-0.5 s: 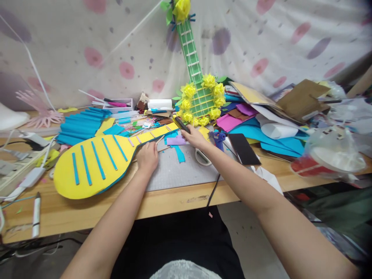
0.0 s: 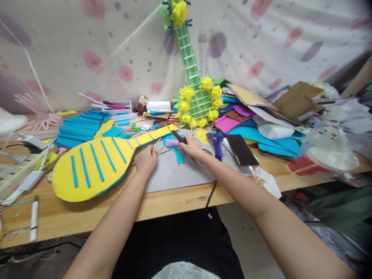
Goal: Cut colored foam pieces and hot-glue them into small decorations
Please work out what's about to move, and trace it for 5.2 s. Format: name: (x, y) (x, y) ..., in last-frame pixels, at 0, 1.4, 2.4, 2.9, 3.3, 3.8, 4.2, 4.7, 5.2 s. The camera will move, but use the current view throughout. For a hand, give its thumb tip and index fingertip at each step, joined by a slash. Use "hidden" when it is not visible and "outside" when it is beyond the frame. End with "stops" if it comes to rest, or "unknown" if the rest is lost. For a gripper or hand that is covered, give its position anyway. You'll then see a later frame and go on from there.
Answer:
black and yellow utility knife: (180, 137) (163, 147) (160, 146) (161, 146) (163, 147) (164, 147) (167, 146) (164, 147) (160, 146)
thin wooden stick: (157, 142) (149, 142) (148, 143) (147, 143) (148, 143) stops
left hand: (155, 148)/(154, 149) (148, 146)/(151, 148) (148, 146)/(151, 149) (146, 145)/(150, 148) (146, 144)/(150, 148) stops
right hand: (178, 143)/(180, 143) (165, 153)/(166, 149) (163, 152)/(165, 148) (163, 151)/(165, 147) (164, 151)/(166, 148) (166, 153)/(168, 149) (168, 152)/(170, 148) (167, 153)/(169, 148) (163, 152)/(165, 148)

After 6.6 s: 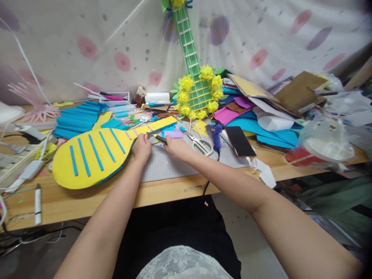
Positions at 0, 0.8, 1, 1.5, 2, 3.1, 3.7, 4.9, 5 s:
black and yellow utility knife: (162, 139) (163, 140) (159, 138) (160, 139) (161, 138) (165, 140) (176, 140) stops
thin wooden stick: (149, 133) (150, 133) (150, 133) (151, 133) (151, 133) (148, 134) (155, 132) (158, 128) (158, 127)
left hand: (146, 136)/(148, 139) (147, 137)/(149, 139) (148, 137)/(150, 140) (148, 137)/(150, 139) (148, 137)/(150, 139) (145, 136)/(148, 138) (153, 135)/(155, 140) (157, 128)/(154, 133) (157, 128)/(154, 133)
right hand: (163, 145)/(165, 141) (164, 145)/(166, 141) (162, 143)/(164, 140) (162, 144)/(165, 141) (163, 145)/(165, 141) (168, 146)/(171, 141) (158, 135)/(159, 131) (160, 127)/(162, 129) (159, 126)/(162, 129)

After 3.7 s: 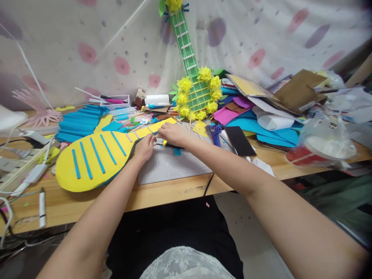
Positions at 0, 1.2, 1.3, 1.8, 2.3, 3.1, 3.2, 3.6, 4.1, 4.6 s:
white-handled scissors: (198, 144) (198, 144) (198, 144) (198, 144) (198, 144) (198, 144) (198, 144) (198, 143) (201, 127) (162, 138)
left hand: (154, 137)/(156, 142) (158, 130)/(155, 135) (157, 130)/(155, 135) (158, 131)/(154, 135) (156, 134)/(156, 140) (154, 137)/(155, 136) (154, 136)/(154, 136) (156, 137)/(154, 137) (155, 135)/(153, 137) (154, 137)/(150, 136)
right hand: (158, 137)/(160, 133) (160, 129)/(163, 131) (160, 128)/(162, 131) (162, 129)/(162, 131) (167, 126)/(165, 130) unknown

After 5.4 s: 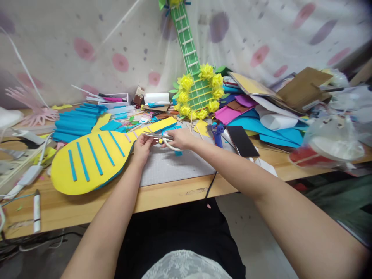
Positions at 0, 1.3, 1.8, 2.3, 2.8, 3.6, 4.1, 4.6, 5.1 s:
black and yellow utility knife: (169, 143) (169, 143) (169, 143) (169, 143) (168, 140) (179, 132) (176, 135) (177, 138) (182, 143)
white-handled scissors: (163, 139) (189, 128) (189, 128) (191, 126) stops
left hand: (154, 137)/(151, 137) (150, 134)/(147, 134) (149, 134)/(146, 137) (148, 137)/(147, 138) (150, 141)/(150, 141) (153, 146)/(149, 143) (135, 116)/(132, 114) (137, 120)/(129, 116) (146, 139)/(138, 130)
right hand: (161, 144)/(170, 140) (191, 130)/(195, 128) (191, 131)/(192, 127) (171, 134)/(173, 132) (169, 148)/(168, 138) (174, 132)/(178, 135) (173, 140)/(176, 136) (177, 143)/(179, 139) unknown

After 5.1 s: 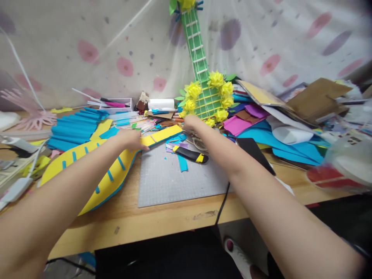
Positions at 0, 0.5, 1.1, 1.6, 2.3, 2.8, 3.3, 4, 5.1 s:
light purple paper piece: (179, 146) (179, 146) (179, 146) (179, 146) (179, 146) (174, 152) (174, 131) (164, 145) (158, 148)
left hand: (149, 149)/(141, 139) (135, 152)/(132, 144) unknown

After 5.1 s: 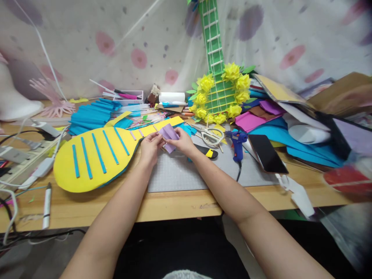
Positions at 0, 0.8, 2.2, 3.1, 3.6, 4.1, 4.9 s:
light purple paper piece: (169, 137) (181, 131) (160, 132) (163, 133) (177, 134) stops
blue hot glue gun: (238, 143) (238, 143) (238, 143) (238, 143) (238, 143) (240, 142) (241, 127)
right hand: (165, 140)/(172, 135) (187, 128)/(184, 125) (163, 145)/(172, 135) (168, 143)/(170, 134) (186, 134)/(191, 128) (233, 140)/(243, 141) (230, 132)/(236, 137)

